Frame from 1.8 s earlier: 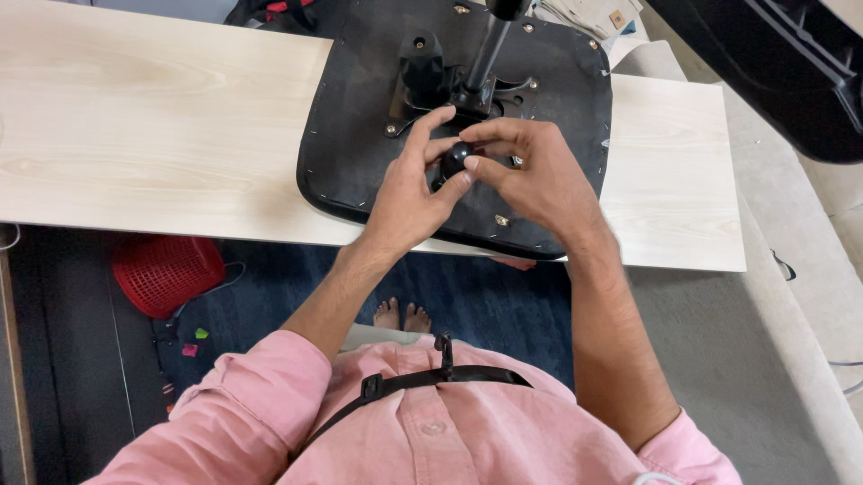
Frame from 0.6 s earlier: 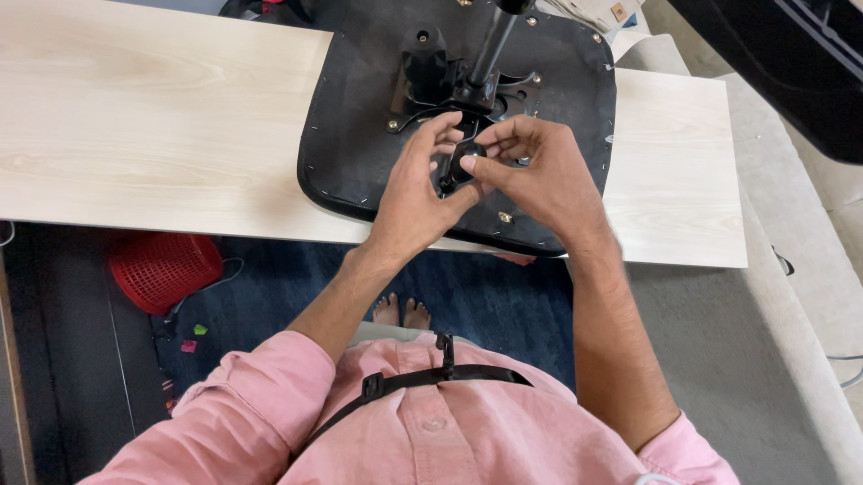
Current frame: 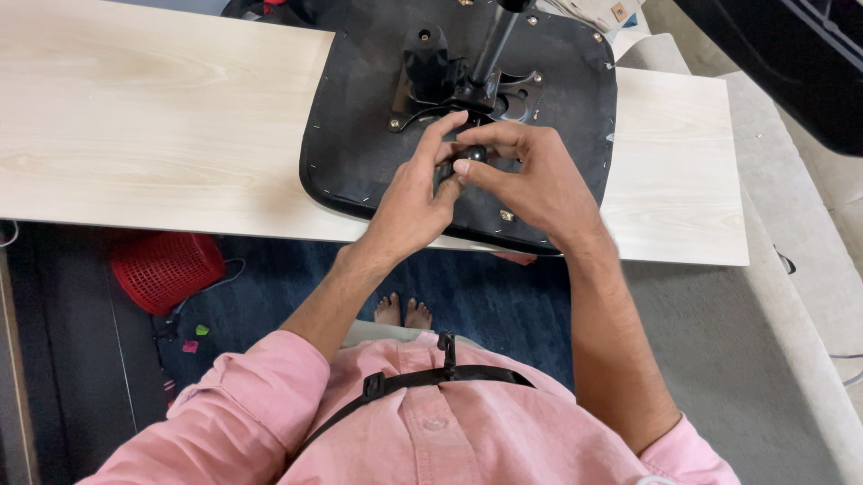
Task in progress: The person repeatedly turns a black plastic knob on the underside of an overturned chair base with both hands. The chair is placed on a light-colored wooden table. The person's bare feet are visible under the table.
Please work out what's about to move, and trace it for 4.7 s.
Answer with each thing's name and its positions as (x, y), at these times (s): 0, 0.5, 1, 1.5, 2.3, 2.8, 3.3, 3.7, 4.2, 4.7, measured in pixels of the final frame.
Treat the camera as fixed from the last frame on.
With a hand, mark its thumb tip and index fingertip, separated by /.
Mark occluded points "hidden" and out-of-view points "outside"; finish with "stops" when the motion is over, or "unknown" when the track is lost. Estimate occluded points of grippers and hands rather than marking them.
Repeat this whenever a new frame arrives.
left hand: (467, 176)/(463, 112) (473, 179)/(466, 116) (480, 186)/(453, 117) (476, 191)/(455, 125) (479, 194)/(460, 124) (477, 191)/(450, 118) (475, 194)/(450, 122) (476, 193)/(454, 126) (468, 186)/(467, 125) (468, 182)/(461, 123)

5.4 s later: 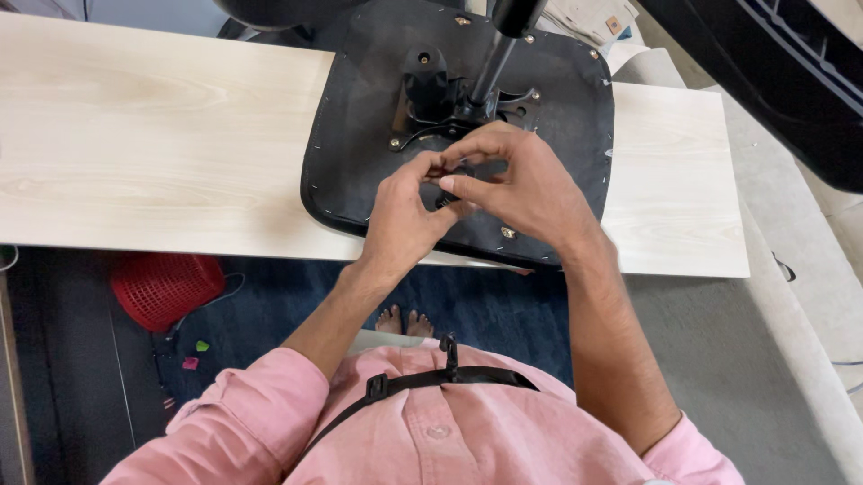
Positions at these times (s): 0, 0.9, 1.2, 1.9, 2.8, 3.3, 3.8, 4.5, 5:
black plastic knob: (456, 182) (459, 173) (452, 181) (450, 176) (449, 173) (436, 173) (445, 173) (432, 168) (435, 187)
left hand: (474, 207)/(454, 167) (472, 199)/(455, 162) (478, 204)/(463, 153) (461, 192)/(456, 139) (465, 189)/(456, 152) (456, 187)/(439, 150) (467, 189)/(441, 147) (444, 190)/(429, 154) (460, 200)/(439, 168)
right hand: (446, 184)/(443, 154) (453, 175)/(457, 150) (454, 179)/(463, 156) (452, 178)/(441, 160) (453, 175)/(446, 154) (437, 170)/(435, 149) (445, 171)/(436, 147) (428, 165)/(441, 148) (434, 169)/(445, 162)

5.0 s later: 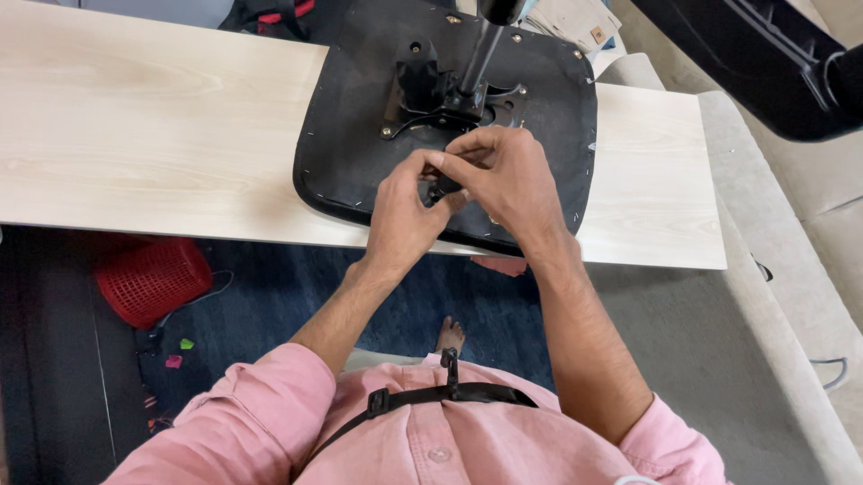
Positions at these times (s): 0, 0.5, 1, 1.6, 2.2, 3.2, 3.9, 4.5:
black plastic knob: (442, 182) (444, 176) (457, 173) (444, 181) (440, 174) (434, 161) (448, 160) (447, 168)
left hand: (467, 195)/(446, 163) (457, 197)/(429, 132) (456, 195)/(448, 132) (473, 195)/(449, 138) (465, 199)/(454, 150) (448, 176)/(438, 150) (459, 184)/(441, 155) (467, 189)/(439, 159)
right hand: (443, 163)/(453, 157) (437, 179)/(440, 157) (444, 184)/(434, 155) (442, 173)/(449, 159) (443, 183)/(436, 150) (434, 152)/(422, 132) (442, 160)/(442, 130) (446, 165)/(444, 142)

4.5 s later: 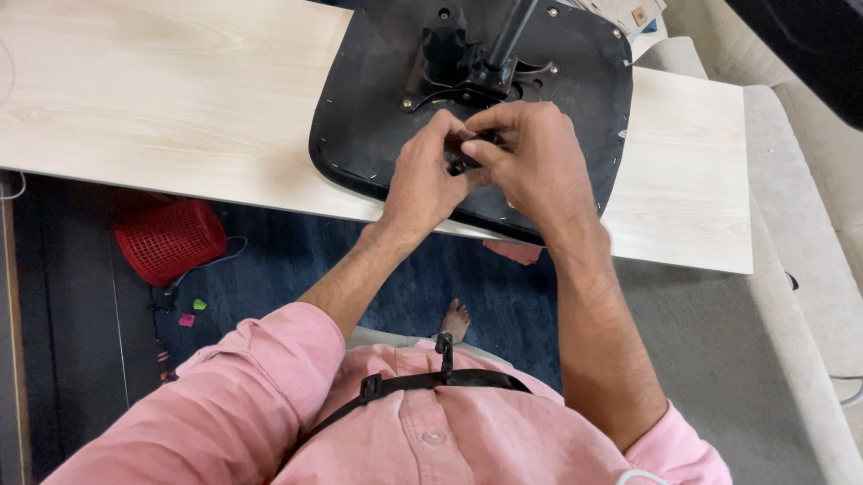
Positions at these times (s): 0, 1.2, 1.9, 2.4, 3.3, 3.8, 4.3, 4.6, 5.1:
black plastic knob: (472, 151) (461, 159) (509, 158) (489, 179) (478, 165) (469, 138) (464, 158) (459, 151) (468, 156)
left hand: (491, 173)/(464, 141) (483, 177)/(453, 148) (513, 184)/(491, 156) (521, 186)/(512, 147) (503, 176)/(478, 138) (479, 166)/(462, 132) (482, 175)/(464, 128) (480, 174)/(464, 114) (486, 175)/(466, 126)
right hand: (472, 147)/(470, 123) (473, 152)/(487, 134) (511, 178)/(493, 144) (488, 148)/(500, 137) (479, 150)/(497, 143) (464, 140)/(468, 106) (443, 139)/(457, 126) (456, 136)/(468, 121) (459, 124)/(475, 122)

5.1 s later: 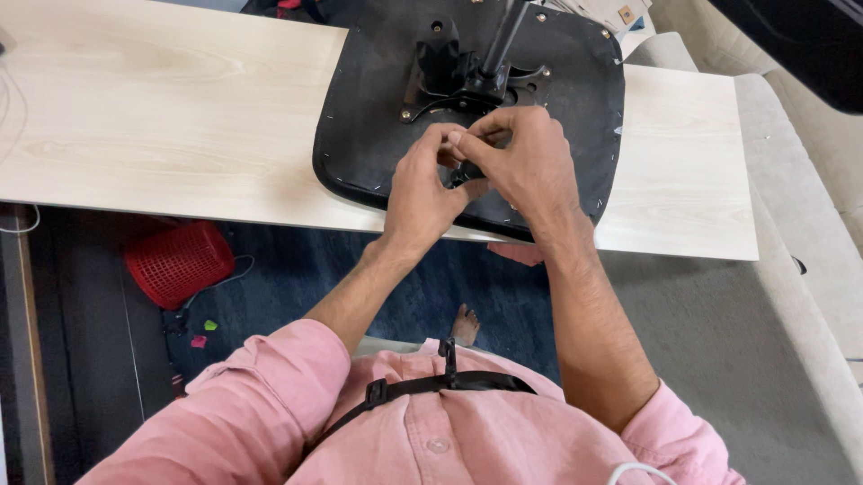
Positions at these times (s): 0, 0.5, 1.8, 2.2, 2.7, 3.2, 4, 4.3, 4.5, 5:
left hand: (484, 185)/(463, 137) (473, 176)/(464, 141) (472, 178)/(466, 141) (480, 184)/(472, 134) (476, 178)/(474, 113) (483, 177)/(476, 114) (475, 178)/(472, 112) (483, 174)/(477, 119) (484, 186)/(468, 109) (485, 187)/(464, 115)
right hand: (456, 137)/(472, 134) (463, 149)/(478, 138) (451, 152)/(474, 121) (457, 148)/(473, 132) (456, 172)/(461, 136) (466, 155)/(461, 129) (459, 157)/(454, 133) (448, 159)/(455, 126) (463, 164)/(459, 134) (474, 167)/(486, 146)

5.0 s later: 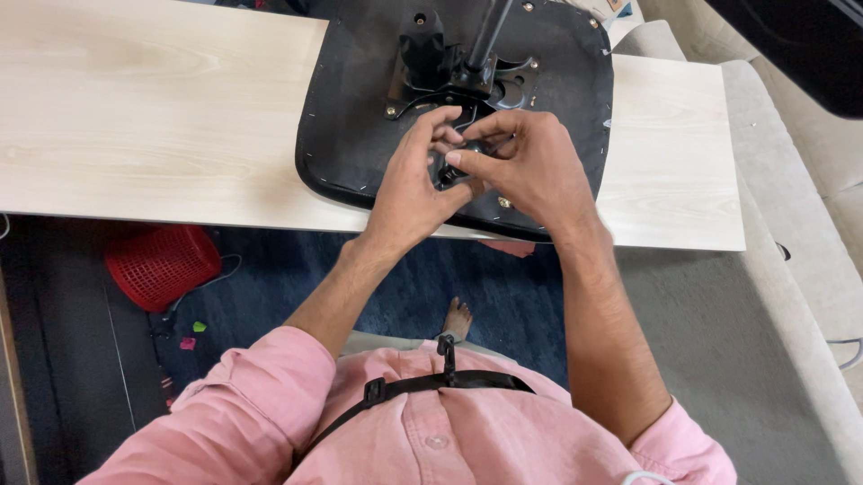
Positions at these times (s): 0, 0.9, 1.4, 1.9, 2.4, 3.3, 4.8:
left hand: (478, 185)/(455, 113) (474, 178)/(458, 124) (469, 175)/(465, 116) (472, 175)/(462, 118) (468, 176)/(455, 109) (474, 177)/(460, 106) (453, 175)/(457, 119)
right hand: (466, 165)/(478, 144) (461, 166)/(472, 138) (460, 164)/(458, 136) (465, 141)/(467, 130) (454, 156)/(446, 131) (451, 155)/(448, 129) (443, 153)/(458, 121)

